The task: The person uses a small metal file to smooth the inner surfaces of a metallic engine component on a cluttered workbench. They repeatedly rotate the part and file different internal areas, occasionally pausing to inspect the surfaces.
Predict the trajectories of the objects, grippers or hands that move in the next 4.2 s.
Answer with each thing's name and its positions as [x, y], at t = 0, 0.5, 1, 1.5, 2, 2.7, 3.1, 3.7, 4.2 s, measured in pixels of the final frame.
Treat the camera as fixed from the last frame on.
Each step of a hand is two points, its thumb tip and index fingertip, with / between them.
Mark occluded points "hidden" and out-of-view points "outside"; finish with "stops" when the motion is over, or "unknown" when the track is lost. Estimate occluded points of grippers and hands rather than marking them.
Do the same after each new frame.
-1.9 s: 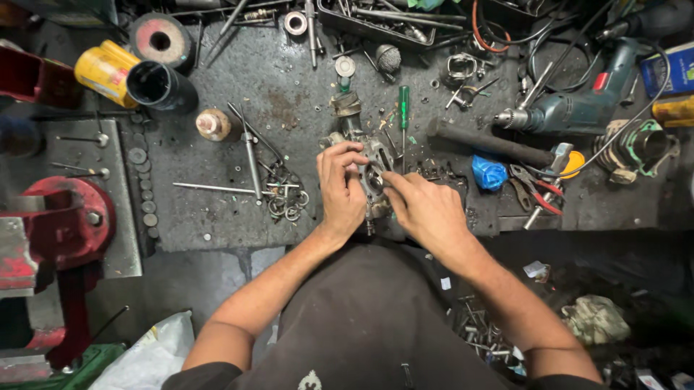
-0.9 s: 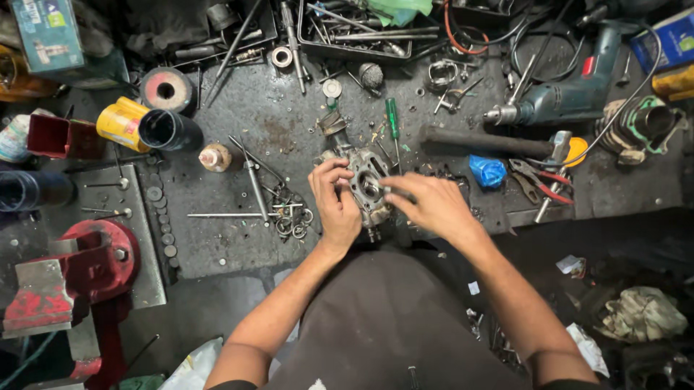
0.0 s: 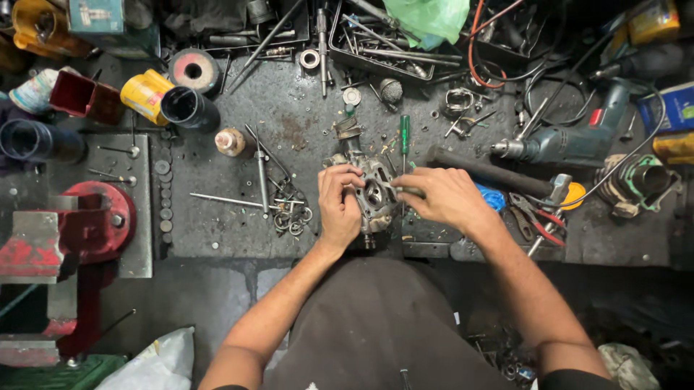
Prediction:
metal engine cylinder head: [371, 193] [369, 194] [369, 194] [370, 194] [370, 194] [368, 190] [367, 191] [333, 204] [346, 188]
small metal file with brown handle: [401, 191] [397, 188] [395, 184] [404, 157] [402, 190] [402, 193] [402, 201] [403, 198] [397, 170]
left hand: [348, 190]/[358, 184] [347, 188]/[360, 184] [348, 187]/[361, 185] [351, 189]/[363, 189] [351, 191]/[363, 190] [348, 182]/[358, 183] [348, 181]/[358, 183] [296, 183]/[301, 171] [324, 197]/[311, 182]
right hand: [401, 198]/[397, 184] [401, 198]/[394, 183] [398, 198]/[392, 182] [404, 170]/[401, 152] [400, 198]/[398, 180] [399, 203]/[399, 185] [401, 206]/[397, 198] [388, 212]/[392, 201] [375, 183]/[383, 166]

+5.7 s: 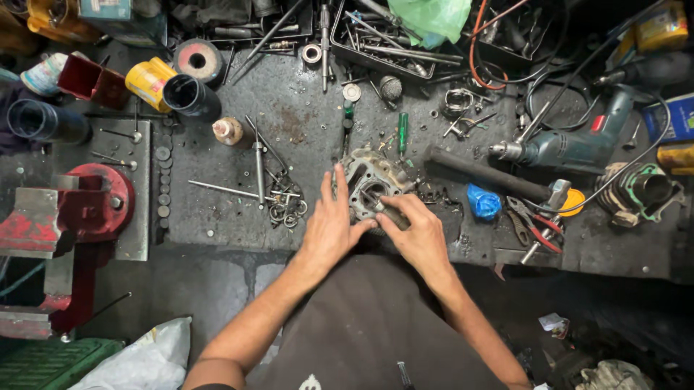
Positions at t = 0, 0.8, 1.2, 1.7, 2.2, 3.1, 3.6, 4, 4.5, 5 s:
left hand: [373, 224]/[335, 165] [380, 210]/[336, 156] [381, 203]/[343, 152] [381, 200]/[352, 151] [376, 201]/[348, 151] [376, 198]/[347, 150] [374, 202]/[341, 154] [377, 204]/[362, 150] stops
right hand: [378, 215]/[384, 196] [393, 218]/[393, 203] [393, 211]/[394, 198] [391, 207]/[394, 195] [388, 210]/[392, 197] stops

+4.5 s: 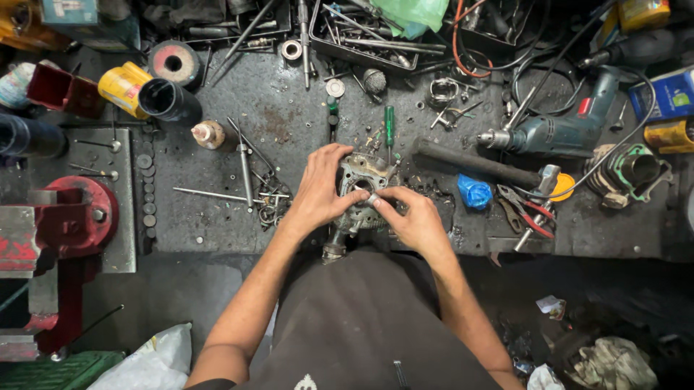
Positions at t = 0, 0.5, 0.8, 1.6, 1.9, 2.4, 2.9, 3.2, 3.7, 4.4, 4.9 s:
small metal file with brown handle: [380, 200] [379, 203] [380, 202] [386, 198] [379, 204] [381, 194] [383, 195] [377, 199] [381, 196] [429, 155] [391, 210]
left hand: [366, 196]/[348, 145] [366, 199]/[348, 148] [366, 197]/[347, 150] [361, 220]/[331, 153] [351, 237]/[327, 154] [349, 237]/[328, 154] [349, 237]/[328, 154] [350, 236]/[328, 153] [352, 233]/[324, 152] [326, 232]/[307, 169] [317, 167]/[301, 141]
right hand: [377, 204]/[380, 193] [374, 205]/[377, 198] [376, 206]/[379, 201] [377, 208]/[376, 193] [375, 204]/[377, 189] [378, 202]/[381, 191] [377, 202]/[381, 193] [377, 193]/[382, 186] [374, 196]/[383, 192] [433, 159]/[446, 139] [386, 217]/[382, 196]

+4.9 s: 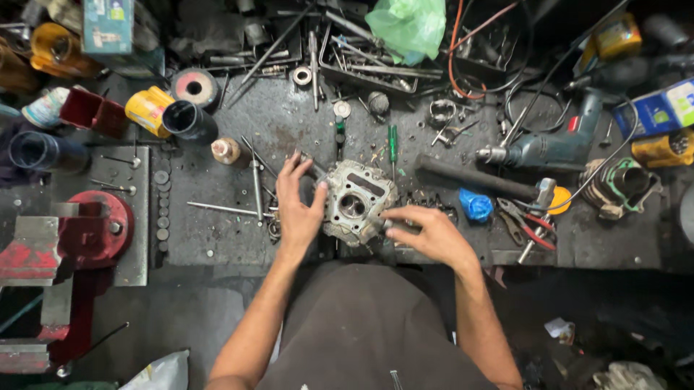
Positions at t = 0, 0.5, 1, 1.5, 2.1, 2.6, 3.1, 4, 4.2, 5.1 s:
small metal file with brown handle: [395, 224] [401, 219] [397, 222] [388, 238] [402, 219] [400, 220] [385, 243] [397, 230] [445, 193] [408, 220]
left hand: [323, 184]/[309, 160] [338, 198]/[345, 186] [336, 198]/[343, 189] [335, 197]/[341, 190] [335, 197]/[341, 191] [335, 197]/[341, 191] [334, 198]/[340, 191] [318, 195]/[303, 181] [311, 203]/[307, 195] [343, 180]/[336, 163]
right hand: [390, 231]/[386, 212] [390, 234]/[390, 214] [386, 238]/[386, 218] [383, 241]/[383, 221] [389, 233]/[388, 213] [387, 235]/[387, 214] [377, 255]/[378, 235] [397, 226]/[406, 207] [439, 200]/[455, 173] [397, 228]/[397, 214]

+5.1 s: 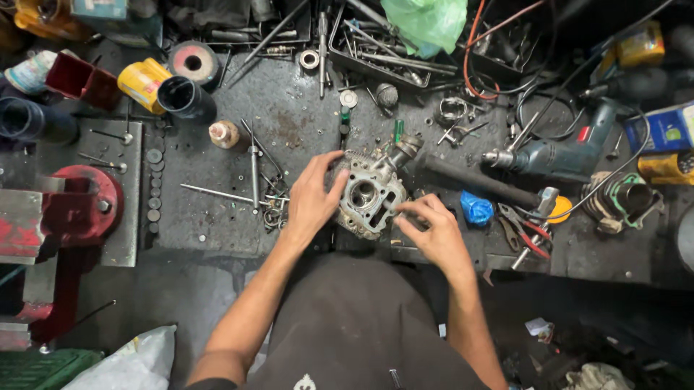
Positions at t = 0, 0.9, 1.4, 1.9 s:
metal engine cylinder head: [368, 196] [368, 195] [367, 194] [355, 162]
small metal file with brown handle: [408, 217] [407, 215] [430, 201] [408, 195]
left hand: [345, 171]/[339, 152] [340, 181]/[335, 165] [334, 205]/[325, 197] [353, 123]/[342, 109]
right hand: [396, 224]/[398, 209] [398, 217]/[399, 202] [419, 205]/[425, 192] [399, 206]/[400, 190]

